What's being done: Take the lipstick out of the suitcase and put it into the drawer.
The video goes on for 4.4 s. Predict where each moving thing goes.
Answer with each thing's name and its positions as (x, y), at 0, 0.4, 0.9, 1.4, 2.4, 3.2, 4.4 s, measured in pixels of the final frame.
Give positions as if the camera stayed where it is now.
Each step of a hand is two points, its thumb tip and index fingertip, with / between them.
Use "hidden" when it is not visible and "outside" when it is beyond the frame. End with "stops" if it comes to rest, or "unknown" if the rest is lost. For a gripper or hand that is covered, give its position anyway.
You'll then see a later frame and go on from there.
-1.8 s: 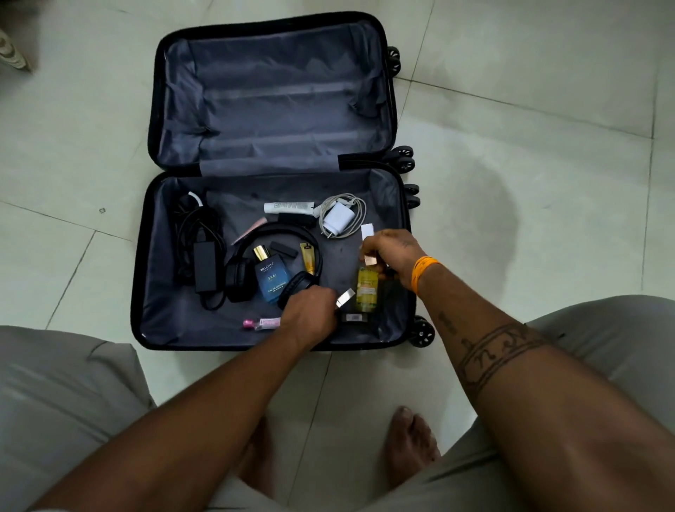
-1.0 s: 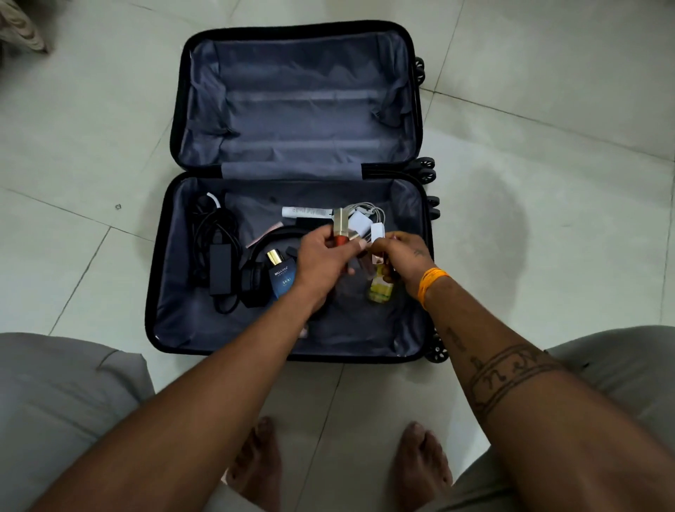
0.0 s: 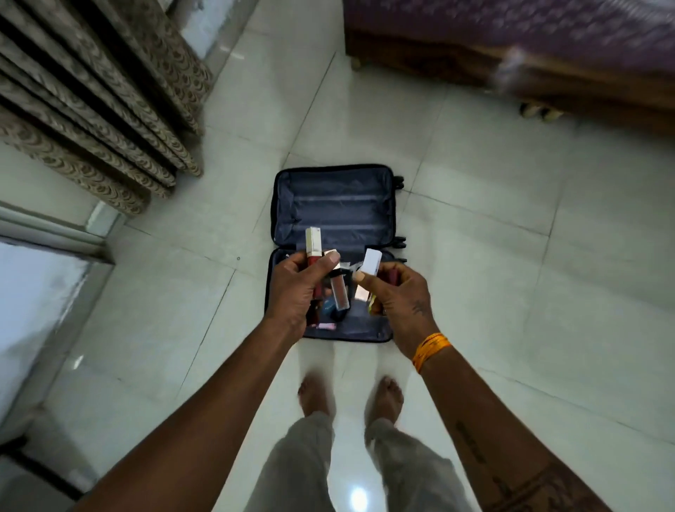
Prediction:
red lipstick with metallic cap: (314, 250) (472, 180) outside hidden hidden outside outside
pink lip gloss in clear tube: (339, 285) (503, 267) outside hidden hidden hidden hidden
white and pale pink lipstick: (368, 273) (572, 288) outside hidden hidden hidden outside
dark maroon lipstick: (392, 278) (560, 407) outside hidden hidden hidden hidden
left hand: (336, 256)/(332, 260) (553, 212)/(527, 223) unknown
right hand: (358, 275)/(368, 278) (585, 298)/(576, 298) unknown

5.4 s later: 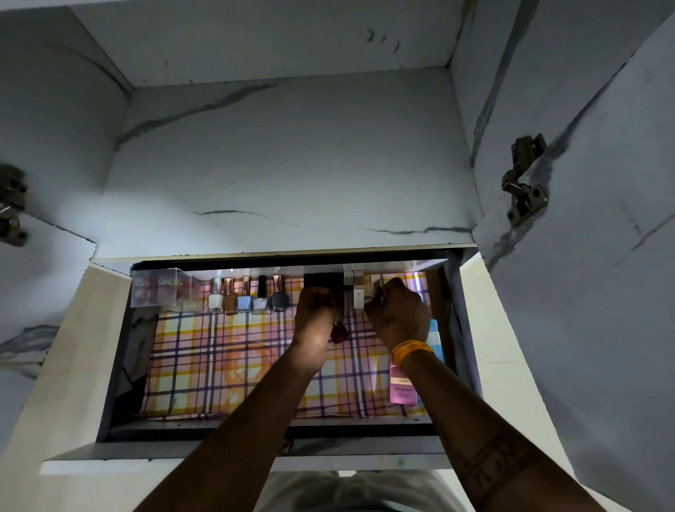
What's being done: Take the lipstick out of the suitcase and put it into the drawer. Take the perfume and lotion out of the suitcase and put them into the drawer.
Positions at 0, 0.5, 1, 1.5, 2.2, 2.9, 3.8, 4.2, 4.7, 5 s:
dark maroon lipstick: hidden hidden (359, 303) (378, 284) (376, 287) (376, 287) hidden hidden hidden hidden
left hand: (338, 312)/(335, 297) (339, 297)/(344, 290) (333, 267)/(361, 273) (329, 336)/(325, 335) (285, 309)/(291, 308) (251, 348)/(248, 335) (188, 291)/(194, 279) outside unknown
right hand: (372, 298)/(382, 295) (375, 288)/(375, 285) (361, 317)/(370, 309) (376, 289)/(382, 295) (279, 326)/(288, 311) (299, 307)/(293, 292) (223, 279)/(221, 275) outside unknown

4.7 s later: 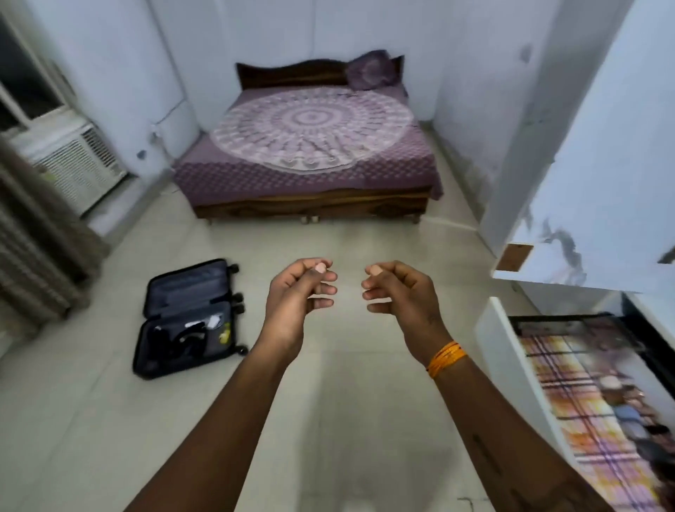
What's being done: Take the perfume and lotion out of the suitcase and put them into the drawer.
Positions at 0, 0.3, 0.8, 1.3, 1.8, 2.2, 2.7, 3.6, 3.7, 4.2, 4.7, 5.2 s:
blue perfume bottle: hidden hidden hidden (185, 347) (185, 347) (185, 347) (185, 347) (188, 344) (190, 343) (194, 340) (166, 315) (151, 256)
yellow lotion bottle: (225, 335) (225, 335) (225, 335) (225, 335) (225, 335) (225, 335) (225, 335) (219, 335) (218, 334) (215, 331) (187, 308) (173, 254)
left hand: (311, 272)/(321, 270) (128, 322)/(142, 318) (25, 313)/(43, 311) (50, 258)/(62, 258) (98, 262)/(106, 263) (145, 291)/(149, 292) (181, 347)/(181, 353) (193, 344)/(183, 350) (194, 344)/(183, 349) (195, 344)/(191, 343) (167, 318)/(165, 319) (148, 259)/(150, 260)
right hand: (368, 272)/(361, 277) (203, 291)/(204, 296) (106, 292)/(108, 294) (113, 243)/(116, 247) (141, 255)/(141, 256) (167, 289)/(165, 291) (207, 336)/(206, 336) (211, 338)/(219, 337) (211, 337)/(218, 337) (210, 331)/(213, 331) (184, 310)/(184, 307) (168, 253)/(170, 252)

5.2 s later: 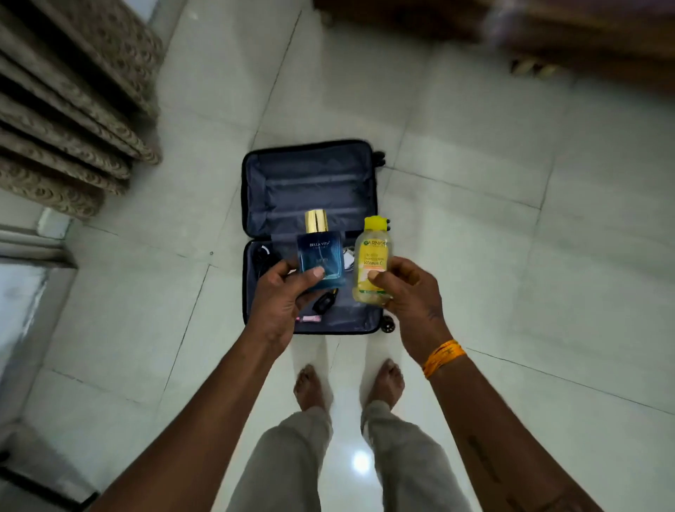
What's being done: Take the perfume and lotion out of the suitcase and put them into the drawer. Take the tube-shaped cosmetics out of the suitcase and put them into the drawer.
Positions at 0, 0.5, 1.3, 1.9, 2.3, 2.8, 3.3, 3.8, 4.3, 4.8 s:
blue perfume bottle: (321, 257) outside hidden hidden hidden hidden outside outside outside outside
yellow lotion bottle: (372, 262) outside hidden hidden hidden outside outside outside hidden hidden
left hand: (319, 275)/(317, 264) outside/(658, 321) unknown
right hand: (372, 279)/(373, 267) outside unknown

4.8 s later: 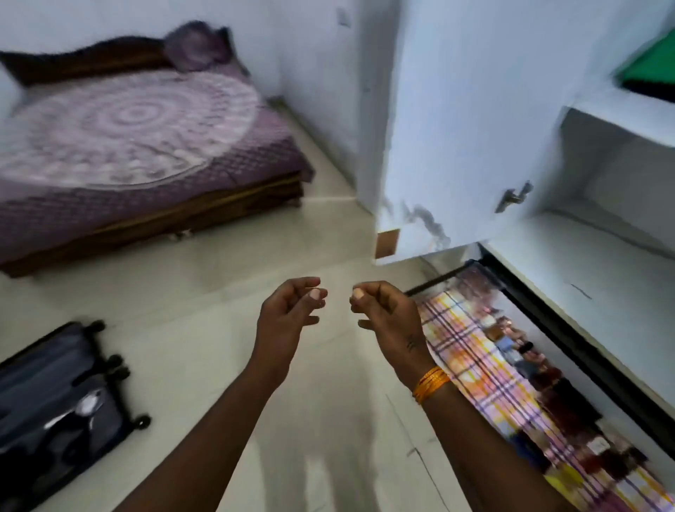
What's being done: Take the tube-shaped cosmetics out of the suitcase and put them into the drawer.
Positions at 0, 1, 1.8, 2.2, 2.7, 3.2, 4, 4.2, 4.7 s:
white cosmetic tube: hidden (52, 421) (52, 421) (52, 421) (48, 424) (60, 423) (107, 407) (112, 420) (99, 429)
slim white cosmetic tube: hidden hidden hidden hidden hidden hidden (67, 414) (70, 410) (49, 416)
pale pink cosmetic tube: hidden hidden outside outside outside outside (14, 422) (29, 417) (8, 421)
left hand: (306, 295)/(311, 287) outside outside outside (25, 444)/(25, 448) (38, 440)/(32, 453) (58, 417)/(59, 418) (72, 412)/(68, 414) (57, 408)/(54, 417)
right hand: (347, 292)/(345, 295) outside outside outside (44, 428)/(43, 423) (52, 425)/(56, 419) (87, 418)/(92, 413) (90, 429)/(97, 427) (75, 437)/(89, 434)

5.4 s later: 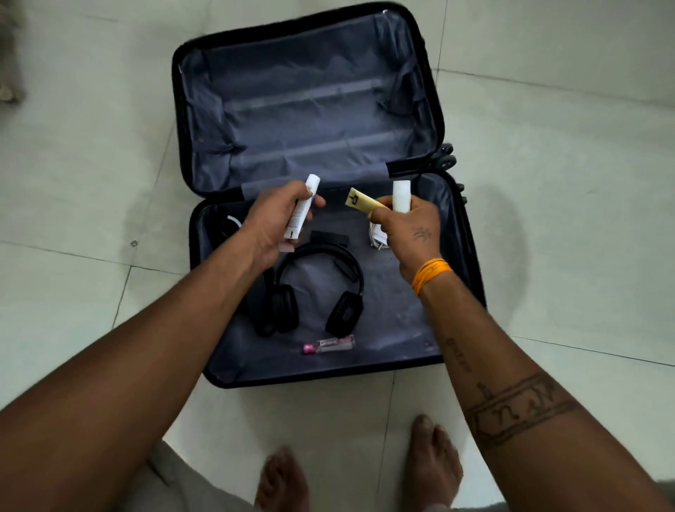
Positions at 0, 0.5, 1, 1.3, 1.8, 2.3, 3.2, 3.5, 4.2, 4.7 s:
white cosmetic tube: (402, 197) outside hidden hidden hidden hidden hidden hidden hidden hidden
gold cosmetic tube: (366, 204) outside hidden hidden hidden hidden hidden hidden hidden hidden
right hand: (369, 213)/(374, 205) outside unknown

